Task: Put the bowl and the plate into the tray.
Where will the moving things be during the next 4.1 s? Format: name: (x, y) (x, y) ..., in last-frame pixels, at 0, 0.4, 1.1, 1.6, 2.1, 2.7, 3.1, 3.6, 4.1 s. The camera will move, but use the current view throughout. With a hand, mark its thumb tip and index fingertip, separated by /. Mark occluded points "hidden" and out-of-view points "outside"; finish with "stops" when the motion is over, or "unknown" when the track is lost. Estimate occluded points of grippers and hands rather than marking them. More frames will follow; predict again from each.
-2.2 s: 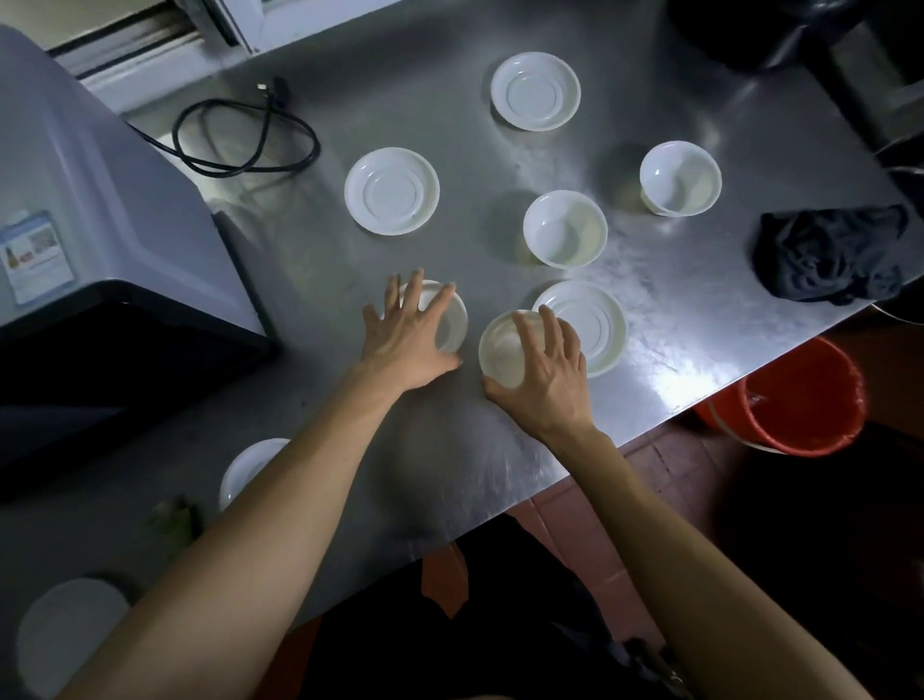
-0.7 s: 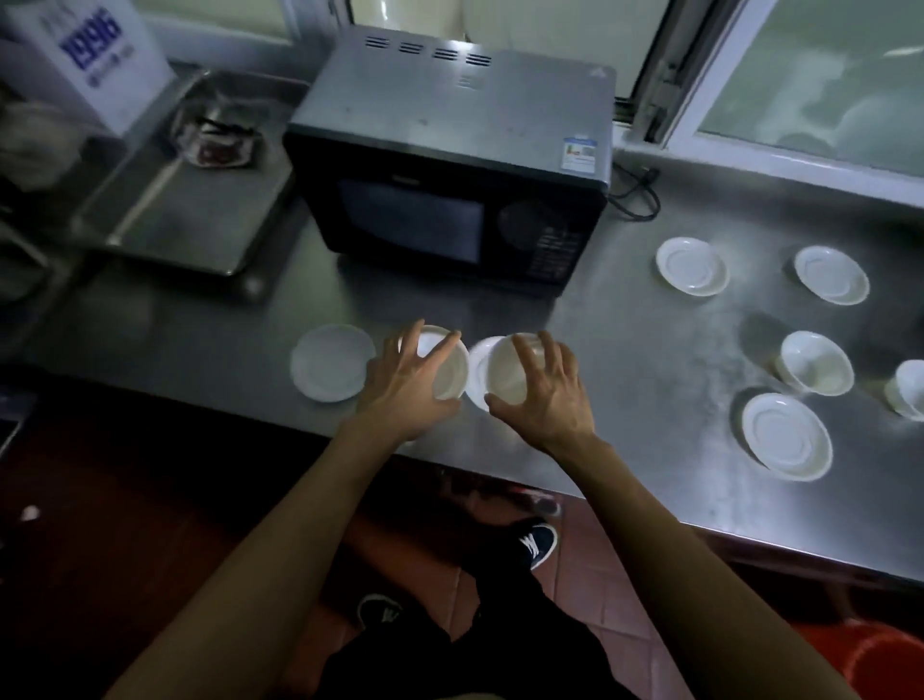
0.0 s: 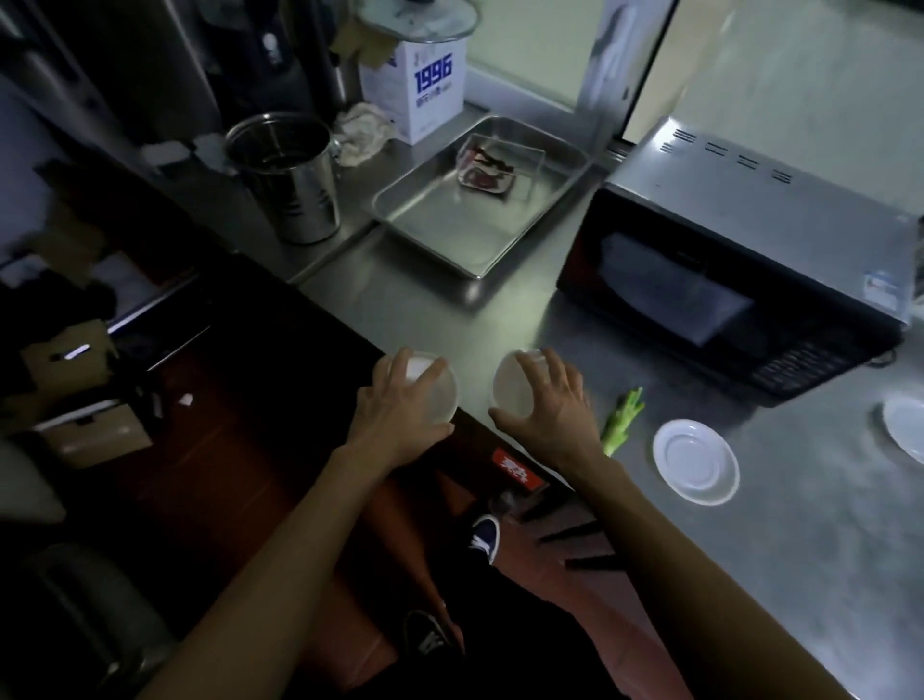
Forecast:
small white bowl: (423, 388) (390, 303) (421, 202) (453, 169) (464, 165) (475, 152) (461, 146) (459, 155) (471, 173)
small white bowl: (527, 385) (481, 291) (496, 205) (497, 166) (502, 158) (513, 150) (495, 158) (490, 165) (501, 164)
left hand: (454, 426)/(443, 357) (414, 336)/(407, 278) (438, 229)/(437, 181) (463, 189)/(469, 153) (468, 186)/(479, 156) (478, 172)/(489, 144) (465, 168)/(475, 138) (463, 176)/(474, 145) (474, 192)/(487, 165)
right hand: (493, 413)/(521, 353) (455, 324)/(481, 276) (472, 234)/(498, 200) (477, 196)/(507, 170) (483, 187)/(511, 167) (494, 177)/(522, 159) (475, 186)/(501, 167) (470, 193)/(496, 173) (483, 194)/(510, 174)

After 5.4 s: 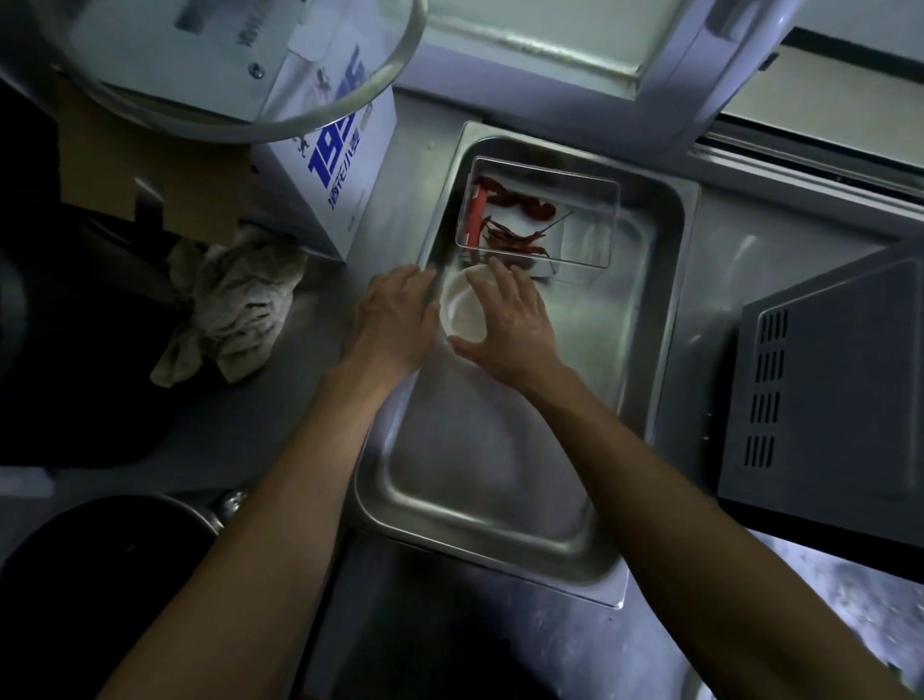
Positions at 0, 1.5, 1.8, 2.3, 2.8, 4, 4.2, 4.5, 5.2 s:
left hand: (435, 301)/(435, 278) (753, 651)/(756, 593) outside/(846, 656) outside outside outside outside outside outside
right hand: (451, 344)/(472, 273) outside/(844, 649) outside outside outside outside outside outside outside

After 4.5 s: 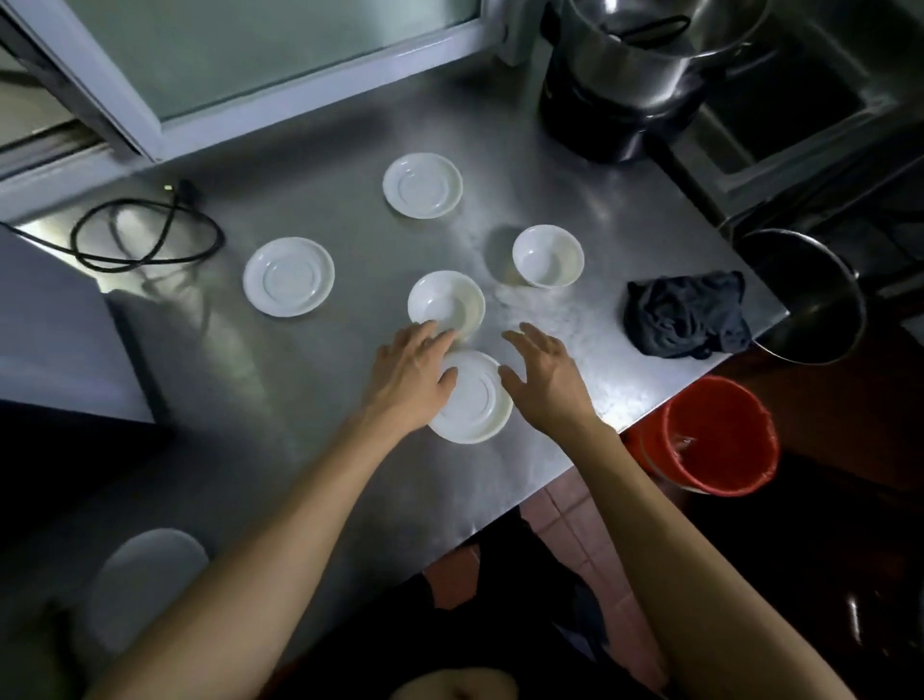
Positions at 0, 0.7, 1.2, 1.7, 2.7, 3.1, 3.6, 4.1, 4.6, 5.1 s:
small white bowl: (446, 305) (446, 305) (462, 287) (416, 312) outside outside outside outside outside outside
small white bowl: (547, 257) (547, 257) (539, 255) (484, 283) (298, 541) outside outside outside outside outside
left hand: (451, 370)/(450, 333) (489, 325)/(463, 268) (498, 305)/(469, 258) (458, 328)/(417, 279) (259, 688)/(153, 668) outside outside outside outside outside
right hand: (503, 369)/(509, 333) (532, 292)/(535, 250) (518, 281)/(524, 227) (471, 318)/(464, 259) (295, 608)/(247, 528) outside outside outside outside outside

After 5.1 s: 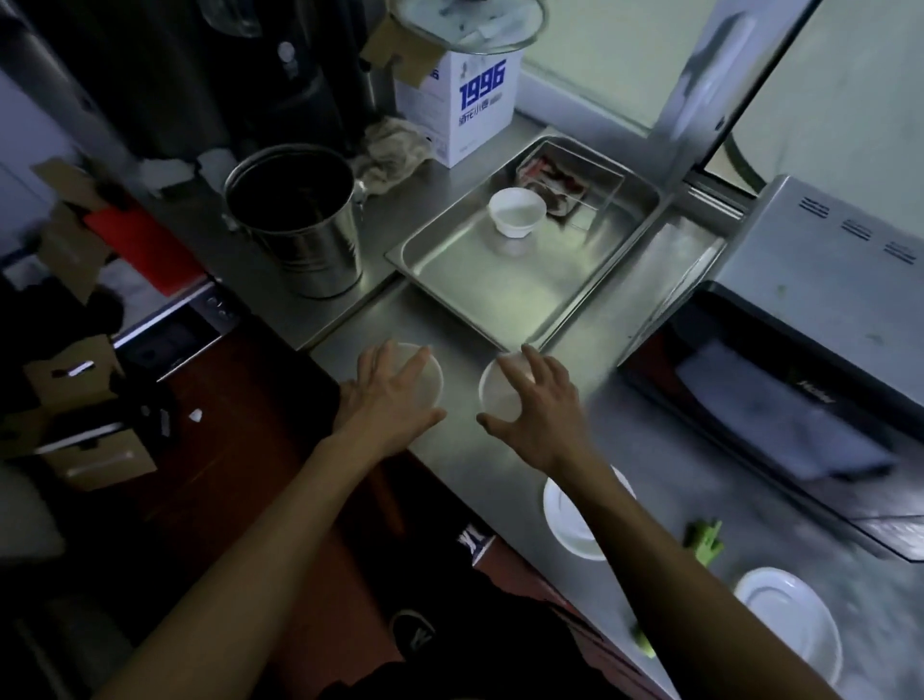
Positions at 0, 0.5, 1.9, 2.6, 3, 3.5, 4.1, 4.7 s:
small white bowl: (409, 378) (467, 273) (524, 194) (525, 200) (510, 191) hidden hidden hidden
small white bowl: (514, 388) (558, 311) (564, 235) (573, 240) (538, 208) (515, 216) stops
left hand: (446, 408)/(425, 342) (488, 310)/(483, 255) (534, 226)/(544, 186) (533, 236)/(545, 199) (494, 185)/(503, 173) (492, 178)/(495, 175) (488, 179)/(492, 176) (537, 253)/(550, 238)
right hand: (481, 418)/(503, 355) (524, 322)/(557, 277) (531, 225)/(569, 198) (543, 227)/(580, 205) (508, 204)/(540, 174) (488, 214)/(512, 186) (495, 208)/(519, 191) (561, 286)/(589, 272)

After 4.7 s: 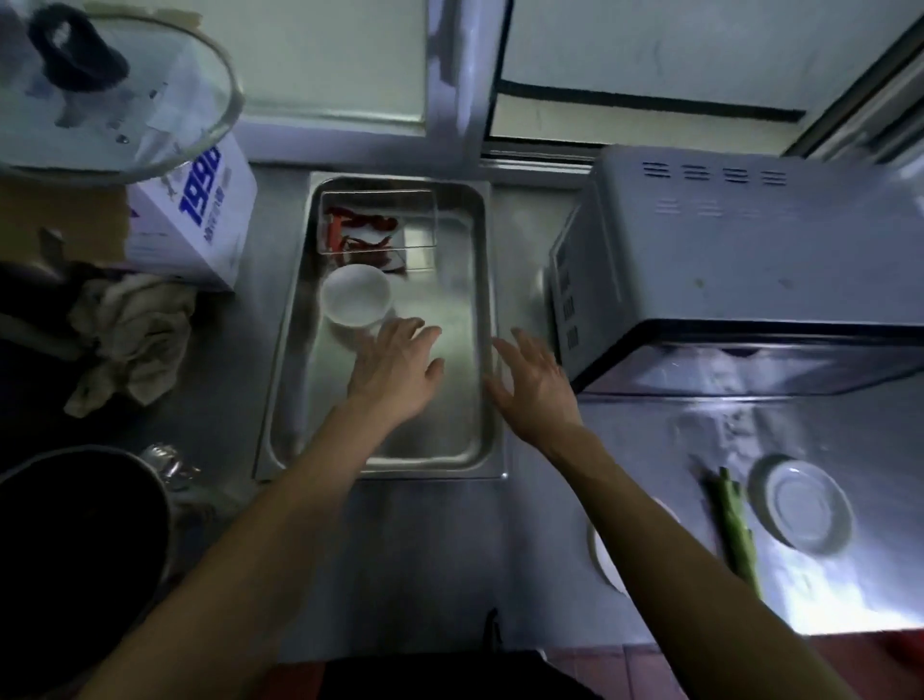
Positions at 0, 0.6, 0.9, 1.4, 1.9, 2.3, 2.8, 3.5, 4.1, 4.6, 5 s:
small white plate: (625, 548) (625, 548) (625, 548) (625, 548) (641, 539) (704, 508) (734, 493) (726, 493) (605, 482) (426, 443) (404, 406)
small white plate: (807, 507) (807, 507) (807, 507) (807, 507) (807, 507) (807, 507) (807, 507) (806, 499) (706, 476) (554, 449) (518, 415)
left hand: (437, 362)/(433, 331) (667, 538)/(665, 492) (685, 595)/(694, 541) (677, 606)/(683, 525) (672, 608)/(684, 517) (744, 577)/(753, 488) (787, 553)/(774, 464) (786, 550)/(756, 459) (659, 527)/(622, 435) (478, 475)/(432, 393) (450, 437)/(418, 361)
right hand: (486, 380)/(497, 342) (704, 569)/(717, 524) (731, 615)/(743, 568) (717, 609)/(724, 567) (722, 582)/(730, 547) (774, 555)/(788, 522) (767, 521)/(793, 466) (786, 527)/(806, 459) (686, 531)/(696, 438) (523, 507)/(537, 412) (480, 467)/(501, 378)

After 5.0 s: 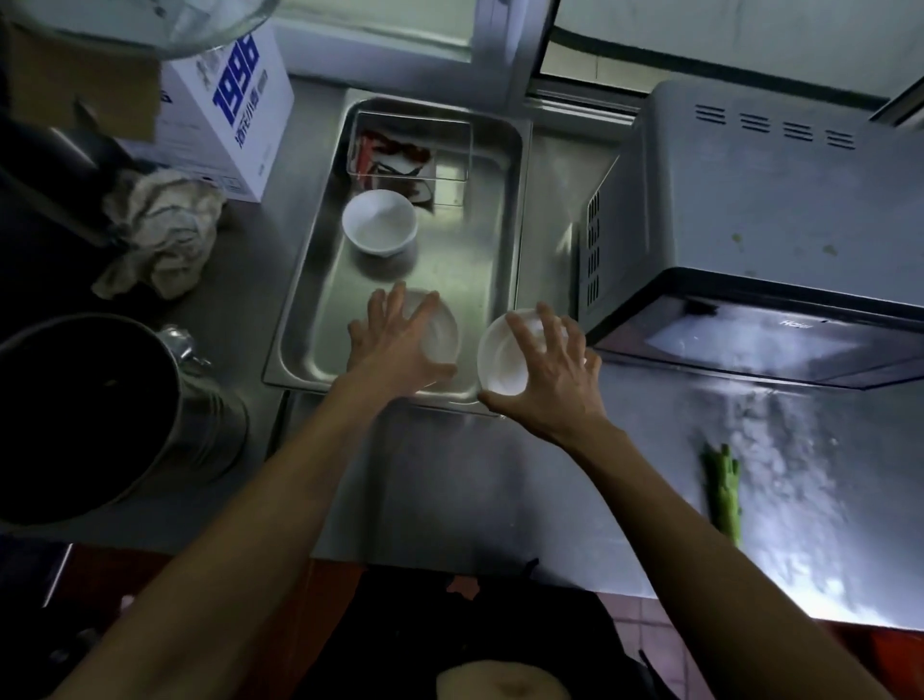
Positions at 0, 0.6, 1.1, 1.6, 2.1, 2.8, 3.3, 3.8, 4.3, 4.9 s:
small white plate: (414, 333) (439, 312) (430, 317) hidden hidden hidden hidden hidden hidden hidden
small white plate: (525, 357) (523, 319) (487, 300) (428, 311) (431, 321) (437, 323) (437, 323) hidden hidden hidden
left hand: (456, 370)/(433, 291) (468, 350)/(459, 280) (419, 316)/(400, 282) (358, 326)/(350, 301) (354, 337)/(343, 310) (444, 374)/(443, 346) (708, 502)/(700, 461) outside outside outside
right hand: (480, 399)/(514, 316) (485, 351)/(516, 282) (452, 337)/(479, 261) (397, 348)/(412, 279) (398, 354)/(413, 287) (501, 384)/(517, 348) (759, 539)/(778, 499) outside outside outside

